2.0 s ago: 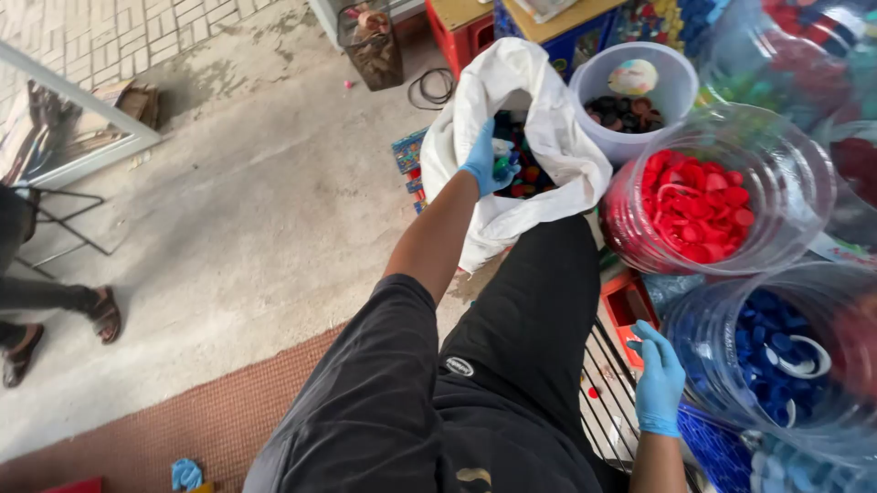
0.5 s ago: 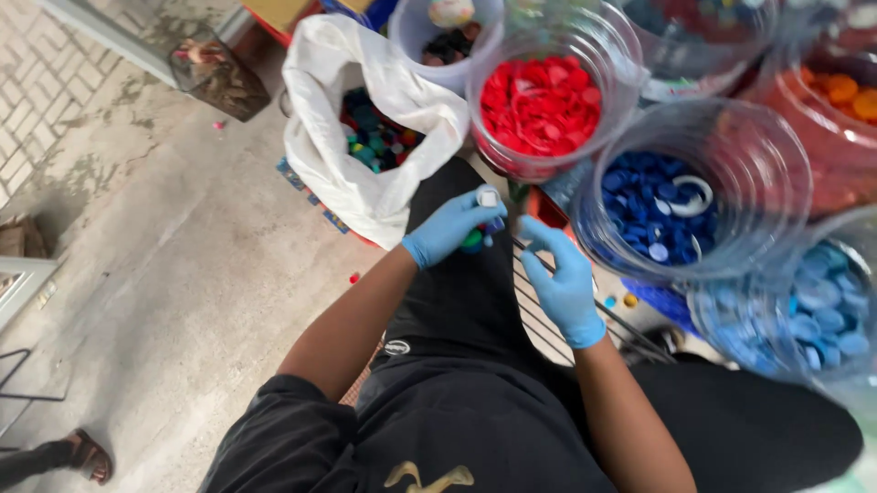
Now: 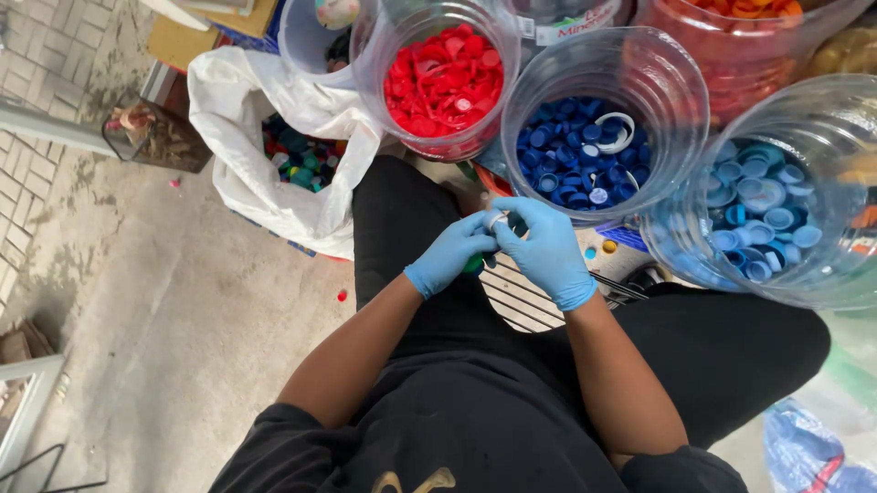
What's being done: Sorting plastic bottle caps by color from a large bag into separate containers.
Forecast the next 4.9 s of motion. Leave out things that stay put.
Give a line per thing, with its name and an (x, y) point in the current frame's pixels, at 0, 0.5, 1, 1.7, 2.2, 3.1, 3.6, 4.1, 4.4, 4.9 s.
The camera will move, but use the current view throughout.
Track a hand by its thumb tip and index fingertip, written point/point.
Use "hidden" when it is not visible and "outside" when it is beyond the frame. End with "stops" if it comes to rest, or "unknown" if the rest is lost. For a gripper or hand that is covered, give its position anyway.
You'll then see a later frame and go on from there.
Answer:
white bottle cap: (496, 219) (493, 216) (486, 213) (486, 216) (486, 218) (509, 221) (503, 228) (503, 220) (533, 212) (563, 226)
green bottle cap: (474, 264) (470, 256) (467, 253) (465, 262) (463, 266) (458, 260) (467, 269) (465, 262) (465, 264) (455, 266)
left hand: (505, 237)/(510, 231) (495, 206)/(499, 227) (489, 199)/(494, 219) (483, 212)/(486, 231) (463, 207)/(499, 225) (488, 223)/(489, 217) (508, 237)/(516, 220) (495, 205)/(512, 212) (493, 206)/(513, 207) (482, 212)/(503, 210)
right hand: (490, 218)/(489, 202) (494, 214)/(487, 197) (487, 215)/(483, 198) (482, 218)/(492, 229) (498, 213)/(501, 219) (523, 218)/(528, 221) (514, 222)/(520, 229) (513, 213)/(517, 218) (523, 205)/(528, 208) (561, 205)/(555, 198)

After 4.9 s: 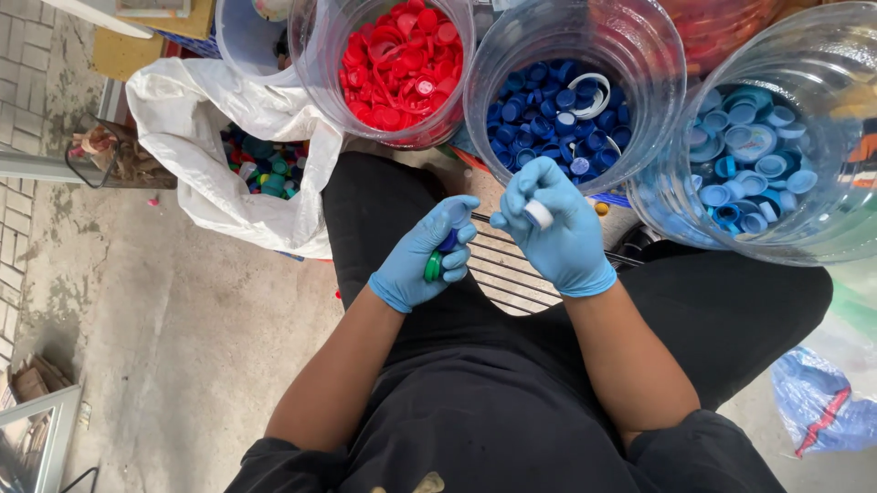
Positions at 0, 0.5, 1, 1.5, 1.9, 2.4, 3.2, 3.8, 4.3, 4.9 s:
handful of mixed bottle caps: (441, 252) (448, 254) (409, 252) (396, 251) (384, 248) (372, 259) (410, 249) (442, 258) (431, 264) (436, 274)
white bottle cap: (539, 214) (507, 208) (487, 223) (470, 236) (457, 245) outside hidden hidden hidden hidden
green bottle cap: (433, 267) (443, 266) (406, 265) (393, 264) (380, 261) (369, 273) (403, 263) (436, 273) (428, 275) (430, 281)
dark blue bottle cap: (448, 240) (452, 241) (413, 240) (399, 238) (387, 234) (373, 245) (414, 234) (445, 241) (440, 237) hidden
left hand: (453, 207)/(476, 201) (456, 207)/(471, 203) (413, 207)/(431, 200) (396, 206)/(416, 196) (382, 202)/(404, 190) (367, 210)/(391, 206) (405, 199)/(433, 206) (427, 196)/(468, 221) (411, 203)/(456, 226) (441, 221)/(464, 227)
right hand: (534, 191)/(527, 184) (534, 191)/(497, 176) (526, 255)/(520, 250) (524, 298)/(510, 284) (448, 262)/(446, 238) outside (382, 225)/(369, 214) (637, 161)/(601, 138) (431, 250)/(426, 221) (428, 279)/(425, 252)

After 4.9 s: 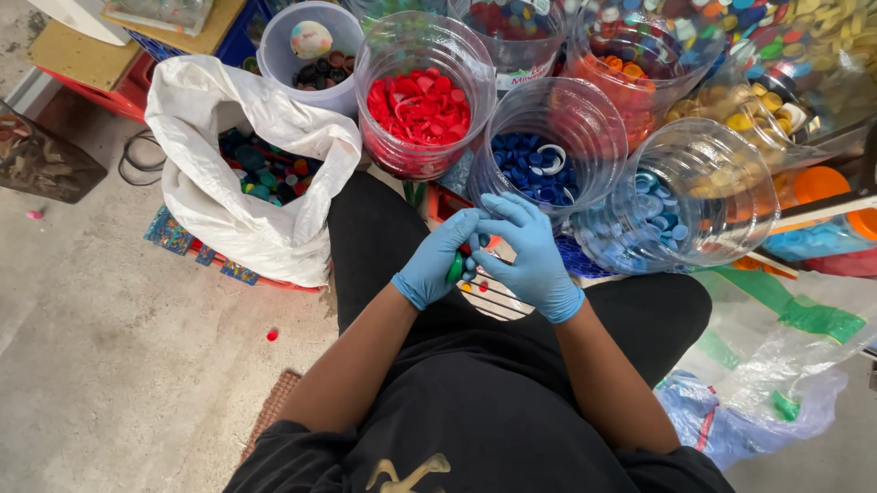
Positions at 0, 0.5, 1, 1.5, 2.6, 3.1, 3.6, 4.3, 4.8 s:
handful of mixed bottle caps: (462, 263) (466, 265) (471, 267) (469, 270) (468, 280) (460, 284) (468, 305) (453, 289) (459, 265)
green bottle cap: (455, 268) (459, 273) (464, 274) (462, 277) (458, 285) (451, 290) (459, 309) (442, 294) (447, 278)
teal blue bottle cap: (482, 240) (505, 241) hidden hidden hidden hidden hidden hidden hidden
left hand: (477, 214)/(487, 225) (488, 219)/(501, 217) (489, 222)/(506, 223) (487, 221)/(505, 226) (493, 244)/(500, 253) (487, 245)/(501, 253) (505, 288)/(513, 277) (479, 270)/(493, 252) (472, 215)/(503, 232)
right hand: (472, 254)/(477, 228) (484, 247)/(489, 224) (509, 241)/(511, 215) (609, 210)/(635, 178) (536, 270)/(535, 266) (688, 207)/(730, 171) (492, 299)/(483, 282) (665, 183)/(649, 176) (525, 239)/(515, 211)

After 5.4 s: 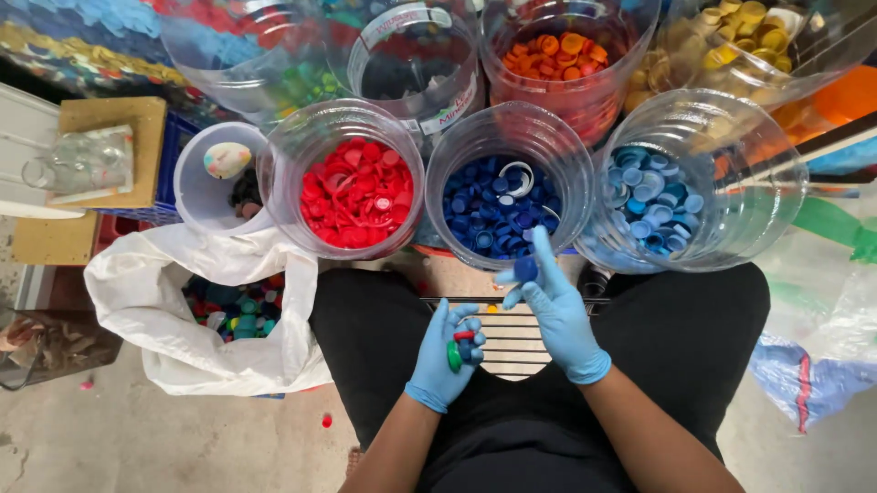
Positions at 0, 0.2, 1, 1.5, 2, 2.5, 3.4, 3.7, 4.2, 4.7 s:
handful of mixed bottle caps: (462, 348) (462, 337) (472, 323) hidden hidden hidden (474, 321) (478, 327) (486, 336) (463, 319)
green bottle cap: (454, 356) (452, 349) (486, 324) (486, 301) (476, 297) (488, 295) (489, 308) (489, 312) (489, 302) (492, 301)
left hand: (445, 299)/(477, 308) (452, 297)/(473, 301) (461, 287)/(477, 292) (483, 306)/(483, 295) (473, 301)/(480, 308) (487, 296)/(489, 298) (495, 320)/(494, 302) (497, 319)/(493, 313) (488, 302)/(496, 324) (506, 325)/(475, 299)
right hand: (528, 283)/(539, 230) (547, 255)/(572, 210) (483, 328)/(473, 298) (491, 308)/(485, 282) (483, 306)/(481, 285) (488, 309)/(493, 281) (492, 315)/(480, 292) (497, 317)/(479, 295) (503, 313)/(484, 283) (498, 304)/(489, 278)

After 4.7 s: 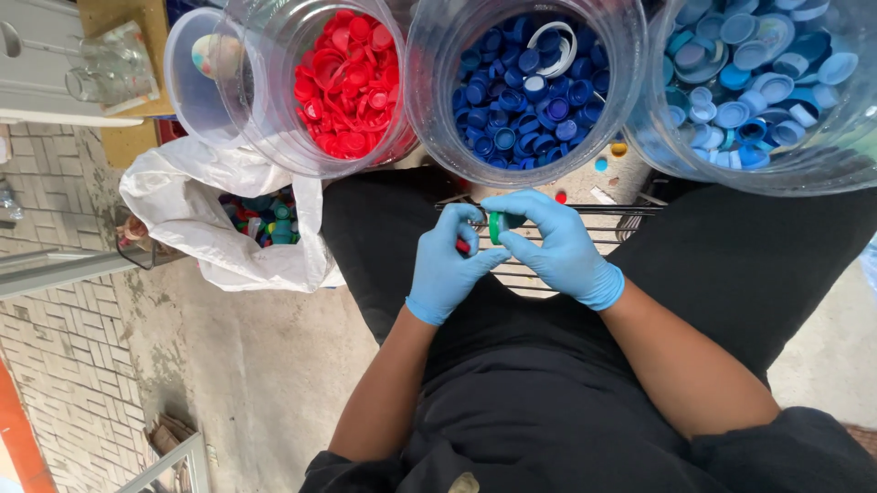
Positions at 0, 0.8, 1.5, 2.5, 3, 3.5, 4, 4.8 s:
handful of mixed bottle caps: (463, 245) (477, 263) (469, 259) hidden hidden hidden hidden (484, 270)
green bottle cap: (495, 227) (500, 255) (486, 243) hidden hidden (486, 209) (486, 219) (486, 236)
left hand: (513, 254)/(479, 221) (514, 278)/(505, 234) (503, 260)/(495, 231) (473, 199)/(492, 237) (475, 204)/(497, 240) (481, 207)/(502, 237) (473, 209)/(497, 244) (485, 212)/(508, 242)
right hand: (497, 234)/(487, 203) (510, 252)/(474, 197) (498, 246)/(471, 205) (485, 236)/(480, 209) (483, 247)/(483, 224) (486, 233)/(495, 183) (468, 245)/(472, 223) (482, 244)/(480, 212)

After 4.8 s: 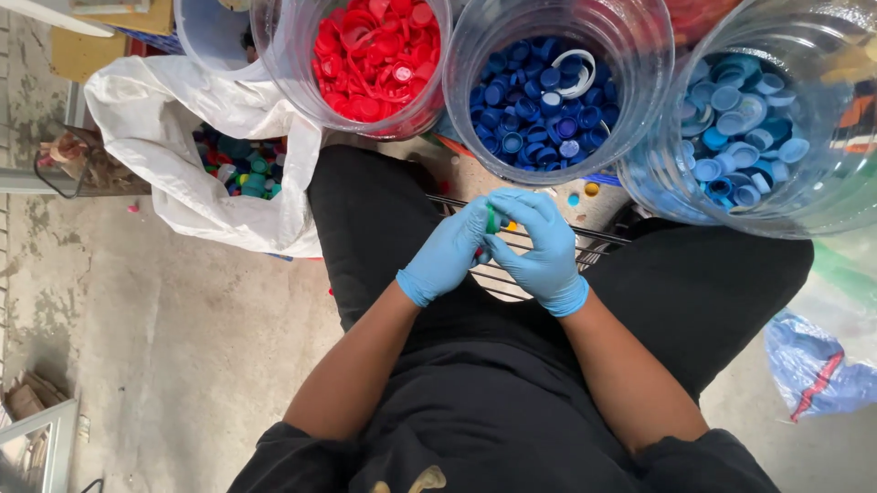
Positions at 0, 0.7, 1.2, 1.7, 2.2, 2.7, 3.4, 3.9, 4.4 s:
handful of mixed bottle caps: (481, 252) hidden hidden hidden (460, 242) (468, 249) outside outside (371, 19)
green bottle cap: (492, 219) hidden hidden hidden (465, 219) (479, 217) hidden hidden hidden
left hand: (497, 196)/(508, 231) (479, 205)/(488, 236) (502, 207)/(501, 222) (479, 197)/(494, 231) (452, 184)/(488, 215) (486, 224)/(515, 213) outside outside outside
right hand: (485, 226)/(495, 193) (471, 236)/(477, 212) (480, 231)/(491, 235) (468, 231)/(476, 203) (504, 229)/(514, 229) (819, 237)/(720, 117) (582, 196)/(540, 180) (508, 211)/(488, 202) (485, 237)/(478, 218)

